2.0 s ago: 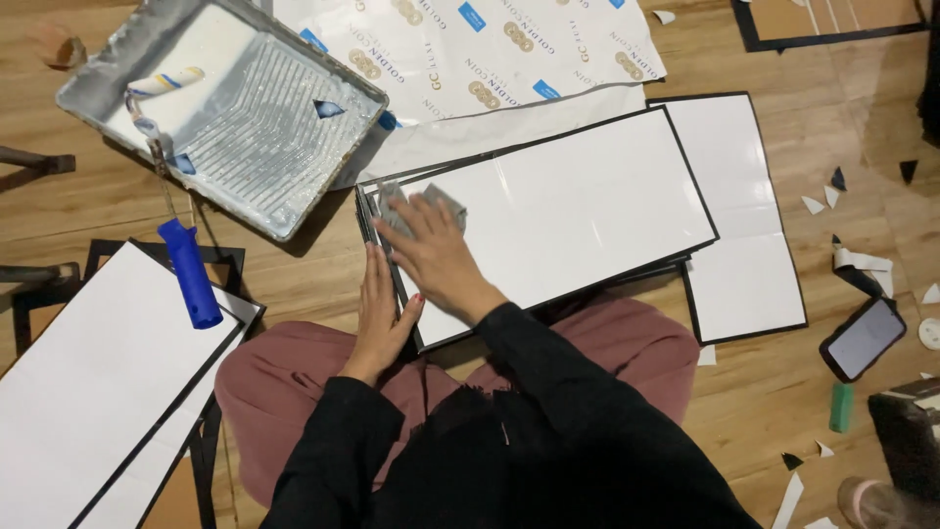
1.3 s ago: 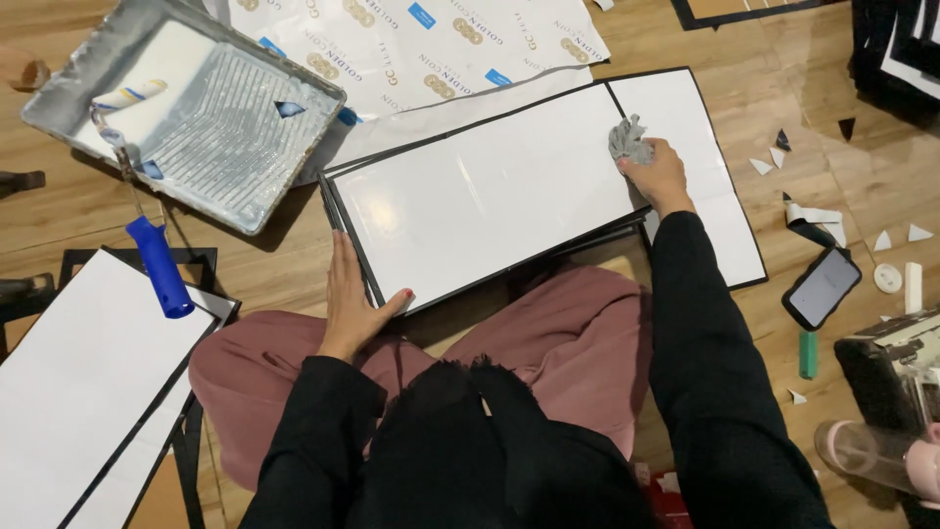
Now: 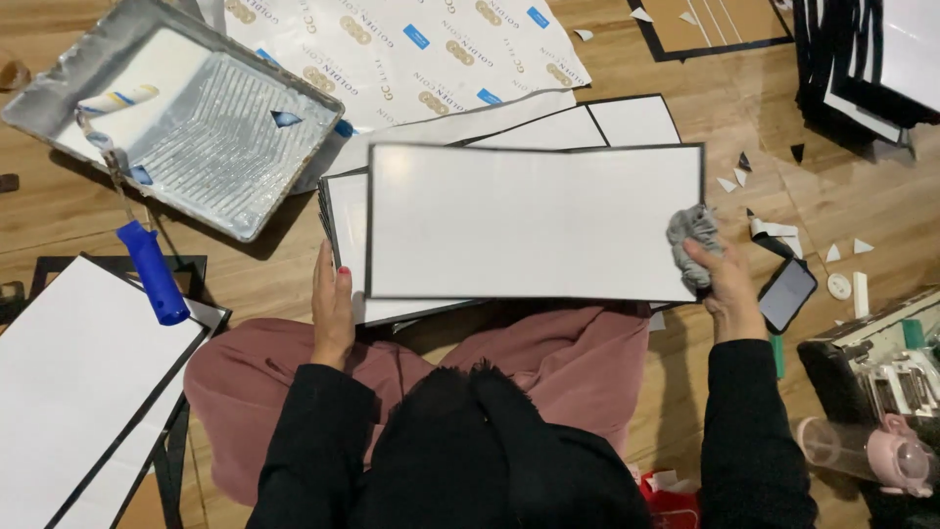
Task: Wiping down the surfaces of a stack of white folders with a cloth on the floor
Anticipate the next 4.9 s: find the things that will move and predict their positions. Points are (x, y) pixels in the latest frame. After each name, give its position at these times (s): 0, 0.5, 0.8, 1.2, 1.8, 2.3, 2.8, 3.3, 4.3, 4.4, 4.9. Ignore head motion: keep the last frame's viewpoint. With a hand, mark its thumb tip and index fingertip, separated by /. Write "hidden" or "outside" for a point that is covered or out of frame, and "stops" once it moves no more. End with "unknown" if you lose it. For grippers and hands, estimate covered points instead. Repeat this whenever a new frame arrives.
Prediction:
grey cloth: (693, 242) (717, 288) (699, 289) (707, 265) (666, 221) (475, 219) (575, 179) (445, 203) (407, 164) (407, 164) (387, 165)
white folder with black border: (535, 222) (667, 208) (661, 204) (653, 198) (499, 212) (486, 214) stops
right hand: (679, 239)/(691, 229) (711, 268)/(722, 285) (692, 273)/(707, 291) (701, 257)/(718, 253) (647, 215)/(670, 209) (473, 231)/(482, 191) (569, 204)/(574, 177) (424, 239)/(413, 212) (354, 228)/(347, 190) (362, 257)/(355, 217) (391, 179)/(398, 136)

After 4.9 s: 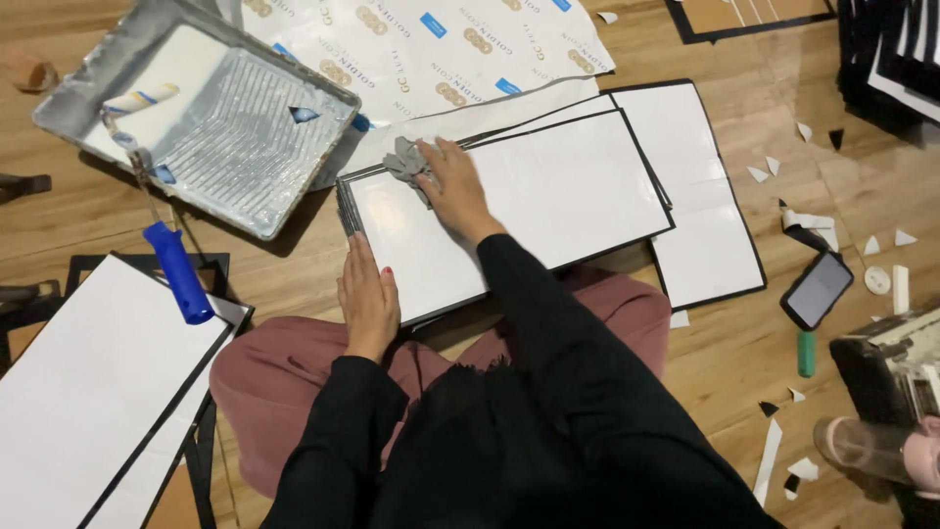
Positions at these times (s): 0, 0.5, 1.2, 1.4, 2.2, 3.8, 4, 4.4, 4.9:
grey cloth: (411, 163) (621, 219) (678, 253) (691, 360) stops
white folder with black border: (695, 195) (695, 195) (695, 195) (695, 195) (682, 205) (641, 187) (517, 224) (501, 234) (495, 226)
stack of white black-edged folders: (507, 217) (507, 217) (507, 217) (507, 217) (507, 217) (507, 217) (507, 217) (501, 236) (494, 228)
left hand: (385, 270)/(361, 235) (385, 270)/(361, 241) (396, 277)/(361, 245) (393, 275)/(362, 242) (393, 275)/(361, 237) (426, 275)/(410, 265) (405, 277)/(374, 262) (370, 250)/(343, 247) (328, 245)/(329, 242)
right hand: (415, 177)/(422, 133) (629, 243)/(631, 217) (702, 217)/(712, 221) (709, 287)/(697, 306) (718, 253)/(760, 255) (915, 68)/(922, 22) (656, 95)/(661, 63) (633, 144)/(647, 156) (662, 132)/(637, 161)

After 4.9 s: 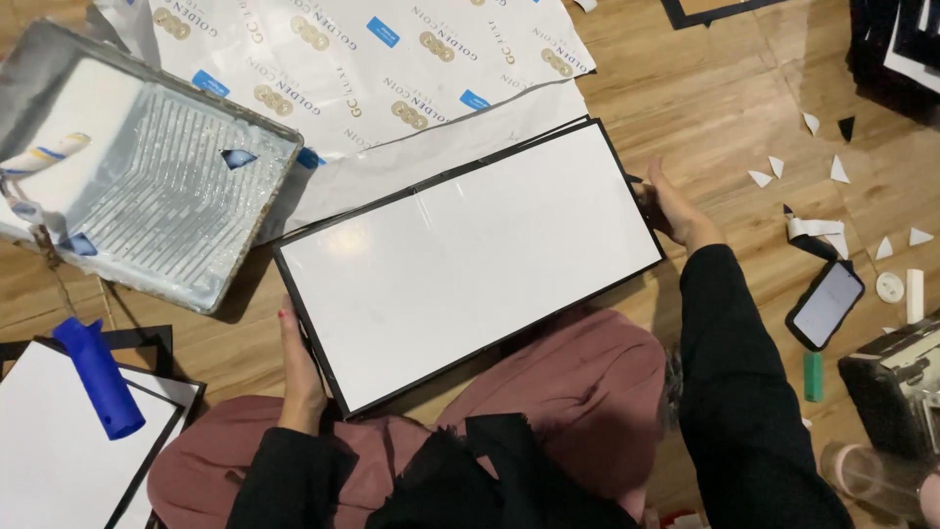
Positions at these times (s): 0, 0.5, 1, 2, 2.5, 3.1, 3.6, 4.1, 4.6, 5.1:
grey cloth: (673, 379) (673, 379) (673, 379) (673, 379) (673, 379) (690, 405) (705, 426) (485, 299) (466, 232) (494, 393)
white folder with black border: (470, 264) (476, 259) (455, 285) (487, 282) stops
stack of white black-edged folders: (470, 267) (476, 261) (455, 286) (487, 285) stops
left hand: (279, 309)/(285, 294) (269, 278)/(301, 290) (245, 289)/(268, 294) (405, 321)/(352, 279) (430, 323)/(398, 278) (318, 332)/(289, 303) (475, 319)/(451, 272) (454, 303)/(431, 262) (452, 303)/(424, 262) (467, 320)/(425, 261)
right hand: (652, 152)/(625, 177) (639, 192)/(609, 213) (651, 217)/(620, 235) (587, 231)/(618, 201) (517, 275)/(527, 230) (686, 279)/(704, 263) (677, 364)/(696, 352) (470, 305)/(476, 265) (434, 215)/(437, 175) (490, 378)/(481, 355)

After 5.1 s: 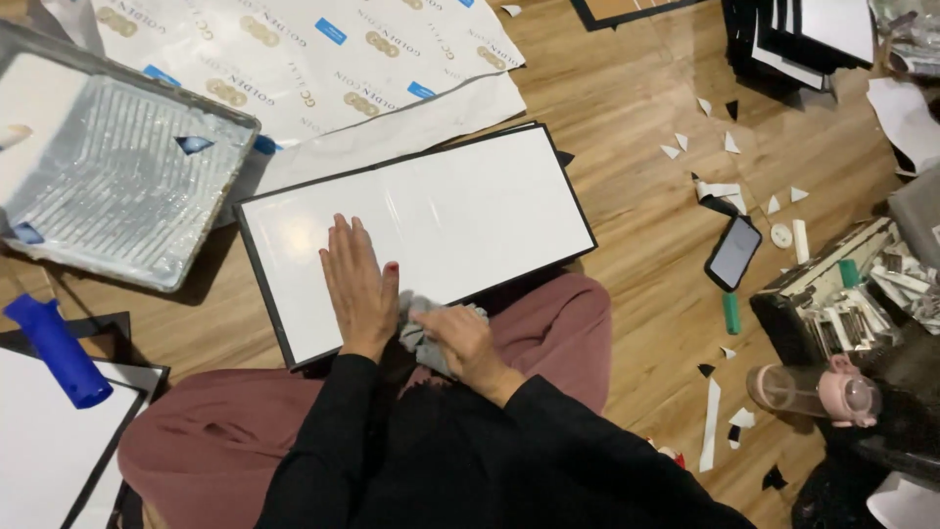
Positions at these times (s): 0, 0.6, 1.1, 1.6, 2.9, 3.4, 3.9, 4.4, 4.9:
grey cloth: (432, 332) (427, 170) (463, 264) (466, 191) (351, 291) (574, 219) (256, 228) (545, 151) (312, 292)
left hand: (400, 265)/(356, 219) (406, 259)/(389, 217) (405, 260)/(386, 220) (407, 258)/(389, 216) (282, 291)/(251, 263) (277, 294)/(257, 271) (257, 295)/(253, 274) stops
right hand: (429, 325)/(418, 304) (404, 176)/(408, 139) (438, 284)/(433, 243) (448, 187)/(446, 147) (312, 314)/(298, 273) (562, 216)/(574, 191) (245, 275)/(223, 232) (539, 159)/(553, 132) (288, 320)/(275, 287)

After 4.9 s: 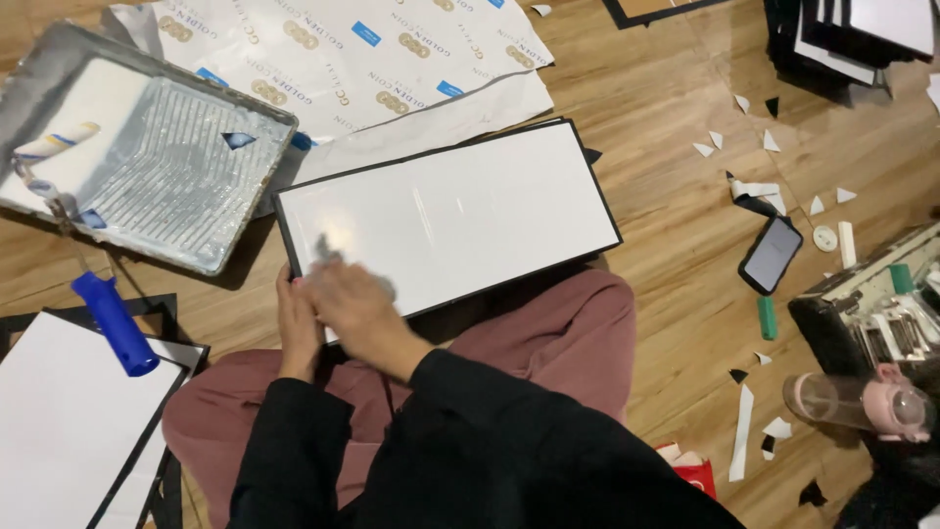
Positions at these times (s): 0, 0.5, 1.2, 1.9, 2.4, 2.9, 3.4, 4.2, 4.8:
grey cloth: (345, 273) (599, 217) (282, 202) (561, 146) (297, 205) (560, 169) (419, 255) (657, 301) (657, 301)
stack of white black-edged folders: (449, 231) (449, 231) (449, 231) (449, 231) (449, 231) (449, 231) (449, 231) (443, 238) (444, 253)
left hand: (292, 279)/(290, 261) (304, 277)/(289, 266) (287, 284)/(291, 266) (288, 283)/(296, 270) (289, 284)/(296, 272) (295, 274)/(295, 265) (294, 281)/(289, 272) (302, 256)/(282, 252) (300, 258)/(275, 257)
right hand: (324, 303)/(314, 272) (581, 231)/(594, 204) (272, 249)/(257, 209) (538, 159)/(546, 135) (313, 224)/(299, 199) (536, 190)/(544, 163) (416, 292)/(411, 262) (587, 196)/(597, 201) (584, 235)/(605, 241)

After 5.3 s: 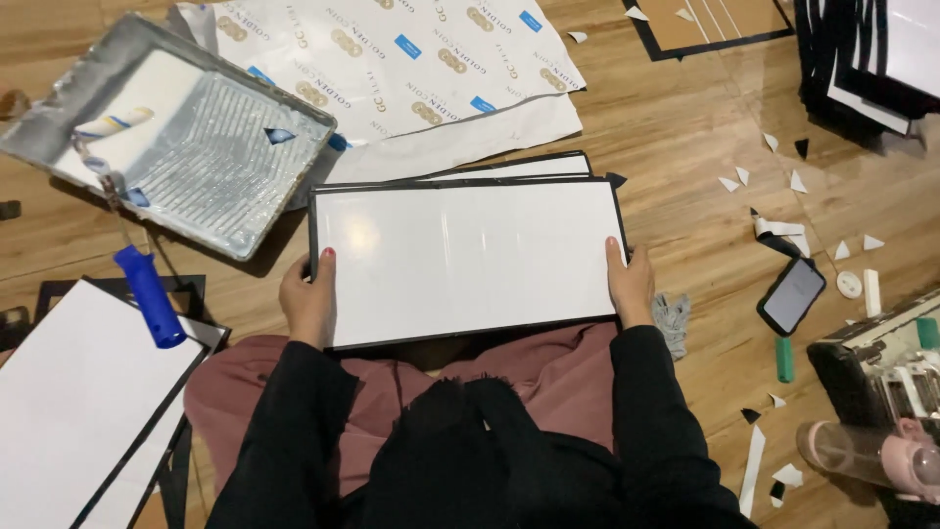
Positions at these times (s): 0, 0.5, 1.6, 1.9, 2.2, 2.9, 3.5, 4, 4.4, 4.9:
stack of white black-edged folders: (468, 262) (471, 259) (483, 262) (492, 256) (489, 258) (473, 235) stops
left hand: (331, 249)/(313, 256) (308, 295)/(286, 287) (292, 322)/(290, 292) (308, 320)/(297, 303) (330, 322)/(282, 279) (324, 260)/(316, 284) (346, 236)/(321, 272) (370, 220)/(315, 218) (458, 250)/(436, 211) (385, 225)/(349, 189)
right hand: (610, 236)/(628, 247) (668, 278)/(638, 291) (725, 239)/(706, 202) (722, 228)/(720, 212) (719, 226)/(699, 203) (664, 172)/(664, 192) (608, 184)/(618, 206) (603, 191)/(629, 190) (484, 212)/(498, 178) (582, 181)/(599, 155)

